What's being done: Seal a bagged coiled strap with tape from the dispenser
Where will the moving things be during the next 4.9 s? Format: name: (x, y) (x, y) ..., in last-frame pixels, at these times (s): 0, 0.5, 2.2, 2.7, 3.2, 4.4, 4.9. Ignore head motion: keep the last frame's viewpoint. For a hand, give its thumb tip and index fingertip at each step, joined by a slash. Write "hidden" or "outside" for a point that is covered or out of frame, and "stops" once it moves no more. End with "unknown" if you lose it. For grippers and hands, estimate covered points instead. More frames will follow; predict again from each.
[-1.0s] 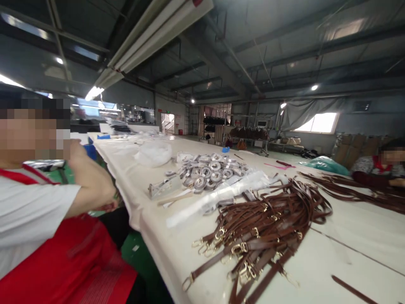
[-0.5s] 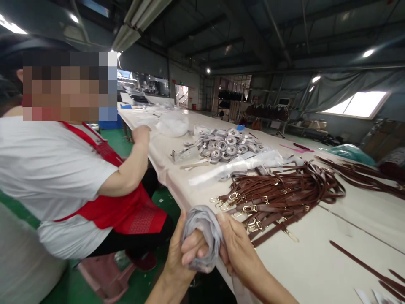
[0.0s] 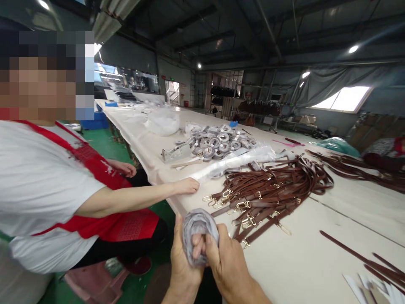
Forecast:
coiled strap in clear plastic bag: (201, 237) (241, 253) (275, 238) (270, 237) hidden hidden hidden
tan and white paper strip: hidden (390, 299) (390, 299) (390, 299) outside outside outside
left hand: (184, 218)/(192, 248) (252, 234)/(246, 252) (268, 250)/(275, 249) (272, 250)/(275, 246) unknown
right hand: (209, 233)/(208, 240) (246, 252)/(251, 253) (300, 264)/(291, 255) outside outside outside outside

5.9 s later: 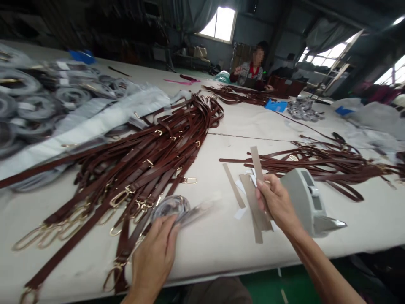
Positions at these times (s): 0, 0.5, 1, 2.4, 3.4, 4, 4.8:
coiled strap in clear plastic bag: (171, 211) (162, 230) (174, 232) (178, 253) (182, 269) (172, 284) (167, 259)
tan and white paper strip: (260, 177) (186, 245) (156, 220) (179, 232) (182, 239) (184, 263) (164, 264)
left hand: (174, 226)/(175, 217) (152, 241)/(147, 236) (164, 243)/(163, 233) (183, 251)/(177, 268) (183, 259)/(179, 278) (173, 260)/(171, 275) (157, 253)/(161, 261)
right hand: (256, 181)/(255, 188) (201, 248)/(205, 264) (177, 237)/(176, 252) (189, 241)/(181, 251) (174, 247)/(183, 247) (190, 249)/(164, 267) (188, 254)/(182, 255)

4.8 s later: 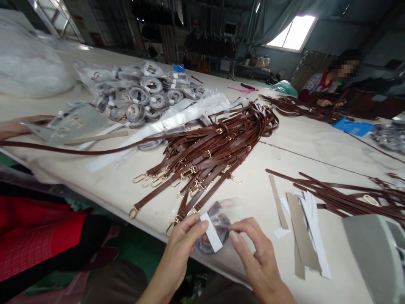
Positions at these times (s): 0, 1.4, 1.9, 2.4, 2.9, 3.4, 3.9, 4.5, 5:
coiled strap in clear plastic bag: (213, 231) hidden hidden (253, 231) (239, 226) (234, 223) (235, 228) (238, 239) (250, 244)
tan and white paper strip: (211, 232) hidden hidden (246, 223) (236, 227) (229, 225) (229, 231) (235, 243) (242, 256)
piece of clear tape: hidden outside outside outside (240, 234) (233, 229) (231, 233) hidden hidden
right hand: (232, 235)/(227, 233) outside outside (355, 292)/outside (244, 235)/(246, 252) (237, 231)/(236, 247) (235, 236)/(233, 248) (240, 238)/(236, 247) (252, 257)/(234, 282)

